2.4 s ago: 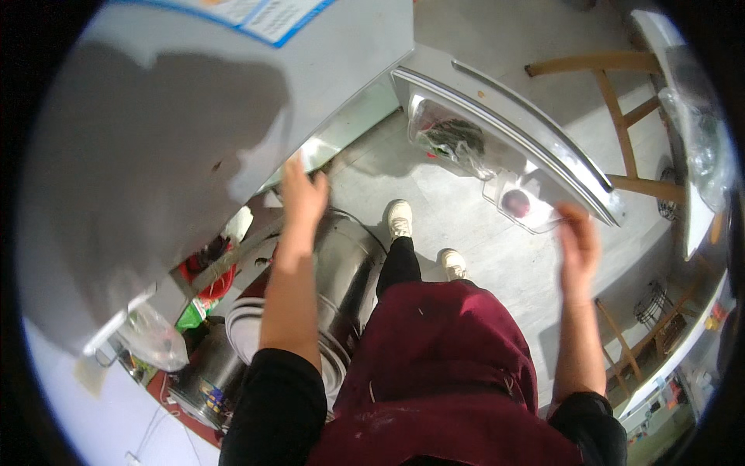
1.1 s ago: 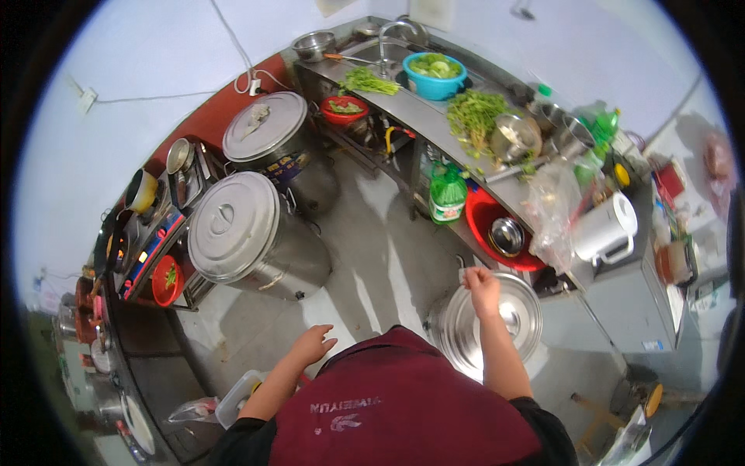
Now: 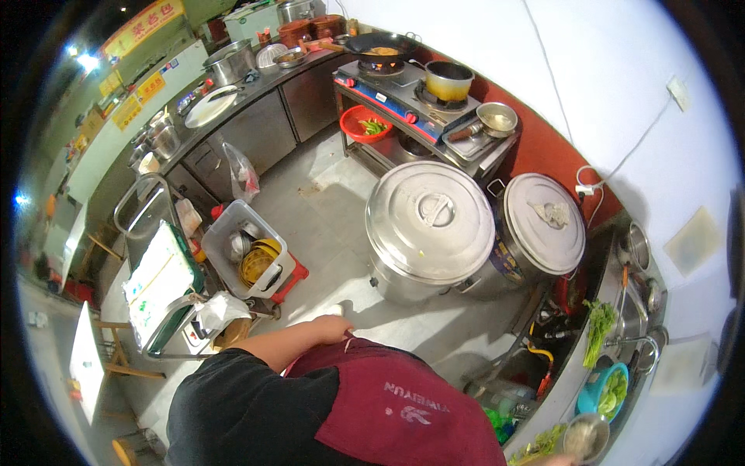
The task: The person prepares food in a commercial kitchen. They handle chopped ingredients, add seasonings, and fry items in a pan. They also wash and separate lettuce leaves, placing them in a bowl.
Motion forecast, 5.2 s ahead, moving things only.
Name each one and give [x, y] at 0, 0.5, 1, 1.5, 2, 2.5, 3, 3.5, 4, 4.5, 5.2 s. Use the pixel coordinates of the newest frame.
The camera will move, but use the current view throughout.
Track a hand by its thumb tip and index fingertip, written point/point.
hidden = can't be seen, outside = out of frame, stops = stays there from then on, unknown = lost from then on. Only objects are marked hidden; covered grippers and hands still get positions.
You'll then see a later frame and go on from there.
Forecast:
steel pot of white cubes: [582, 440] [416, 204] [221, 140] [214, 103] [217, 93] [175, 107] [132, 134] [126, 153] [123, 171] [127, 161] [154, 112]
white paper bowl of chili sauce with chopsticks: hidden hidden hidden [164, 122] [164, 122] [164, 122] [164, 122] [164, 122] [164, 122] [170, 125] [189, 105]
left hand: [345, 339]/[350, 332] [278, 234]/[285, 224] [209, 177]/[211, 176] [222, 134]/[219, 136] [220, 121]/[215, 122] [170, 136]/[167, 136] [128, 155]/[125, 154] [123, 164]/[119, 166] [122, 177]/[117, 181] [124, 164]/[120, 172] [149, 122]/[148, 123]
right hand: [572, 450]/[572, 454] [442, 224]/[451, 206] [256, 132]/[259, 125] [227, 118]/[226, 116] [220, 82]/[219, 81] [205, 22]/[200, 25] [187, 119]/[185, 119] [202, 127]/[199, 125] [177, 126]/[180, 123] [178, 126]/[179, 130] [203, 102]/[205, 106]

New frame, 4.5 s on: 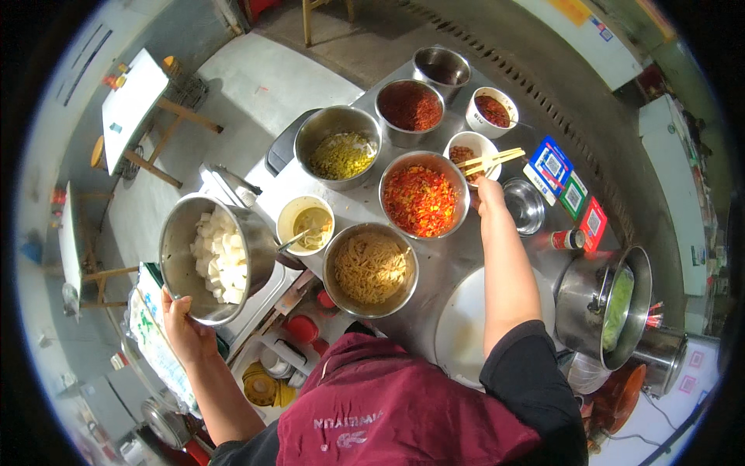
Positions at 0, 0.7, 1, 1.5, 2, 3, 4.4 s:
steel pot of white cubes: [215, 257] [487, 128] [478, 145] [460, 147] [460, 147] [467, 134] [461, 131]
white paper bowl of chili sauce with chopsticks: [471, 160] [496, 274] [450, 302] [439, 294] [437, 298] [439, 295] [449, 273]
left hand: [186, 297]/[179, 271] [456, 119]/[452, 115] [458, 135]/[455, 131] [426, 105]/[428, 96] [406, 85]/[419, 78] [467, 173]/[465, 159] [312, 316]/[314, 313]
right hand: [475, 177]/[468, 176] [504, 293]/[496, 293] [466, 312]/[460, 319] [453, 307]/[452, 314] [447, 319]/[446, 315] [454, 315]/[449, 314] [451, 375]/[453, 369]

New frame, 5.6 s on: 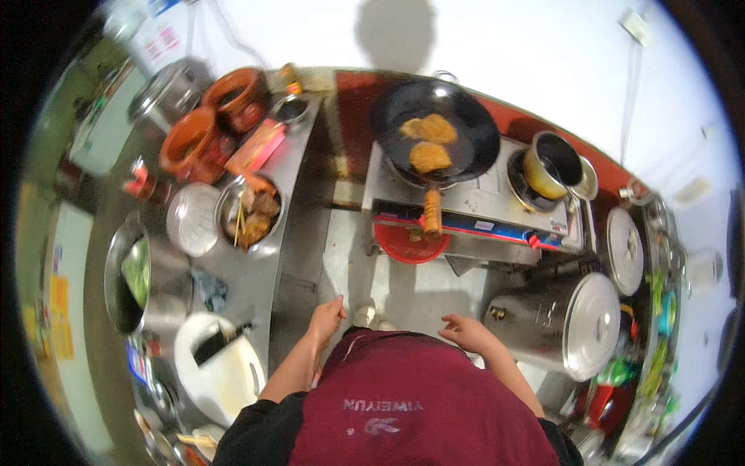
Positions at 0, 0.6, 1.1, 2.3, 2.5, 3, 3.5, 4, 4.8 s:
left hand: [340, 298]/[341, 317] [447, 296]/[435, 306] [565, 378]/[558, 375] outside outside outside outside outside outside
right hand: [439, 331]/[444, 317] [501, 406]/[506, 402] outside outside outside outside outside outside outside

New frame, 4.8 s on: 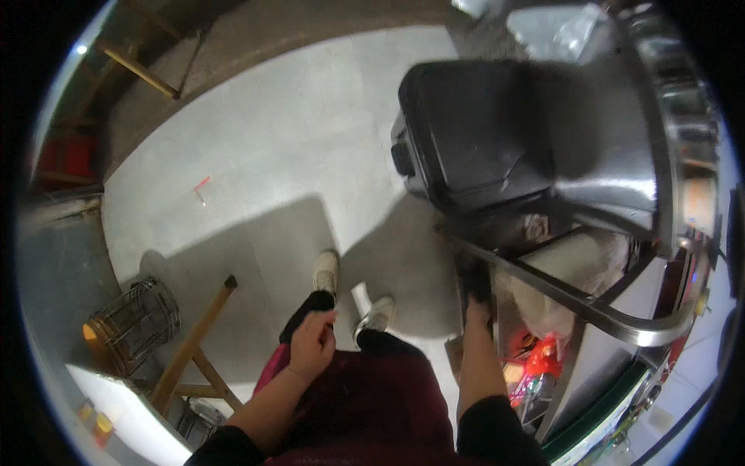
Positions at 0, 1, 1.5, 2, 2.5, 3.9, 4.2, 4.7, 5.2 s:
black plastic trash bag: [474, 277] [470, 299] [469, 291] [467, 285] [468, 298] [228, 320] hidden hidden hidden
left hand: [327, 330]/[333, 316] [320, 323]/[328, 317] [317, 326]/[325, 318] [319, 324]/[328, 319] [329, 329]/[335, 323] [101, 433]/[104, 405] unknown
right hand: [471, 293]/[477, 301] [491, 311]/[490, 318] [494, 301]/[492, 308] [489, 302]/[486, 308] [482, 315]/[481, 320] [692, 142]/[405, 77] unknown

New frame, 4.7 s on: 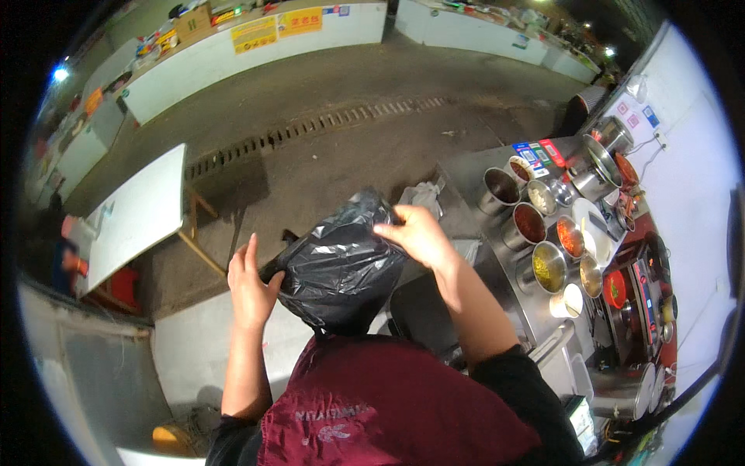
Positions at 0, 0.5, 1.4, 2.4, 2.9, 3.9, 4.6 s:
black plastic trash bag: [341, 266] [371, 216] [375, 224] [363, 96] [337, 233] [391, 190] [385, 191]
left hand: [277, 275]/[252, 236] [377, 191]/[380, 198] [325, 182]/[330, 185] [313, 161]/[306, 161] [301, 207]/[310, 213] [368, 199]/[385, 179] [346, 230]/[355, 232]
right hand: [374, 229]/[380, 233] [385, 213]/[392, 217] [409, 263]/[434, 272] [350, 169]/[376, 158] [361, 280]/[363, 275] [396, 192]/[402, 183] [368, 238]/[374, 238]

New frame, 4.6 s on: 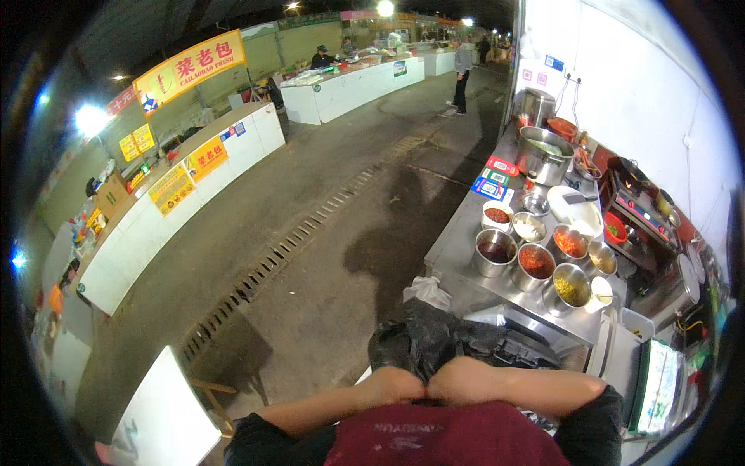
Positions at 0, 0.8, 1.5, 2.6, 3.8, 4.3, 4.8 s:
black plastic trash bag: [421, 347] [421, 354] [415, 353] [415, 353] [421, 365] stops
left hand: [412, 402]/[418, 397] [390, 349]/[384, 330] [391, 354]/[387, 337] [396, 353]/[393, 336] [404, 359]/[401, 344] stops
right hand: [439, 401]/[441, 394] [461, 366]/[462, 332] [452, 363]/[455, 336] [447, 362]/[447, 338] [460, 354]/[460, 346] [455, 355]/[453, 351] [458, 361]/[454, 353]

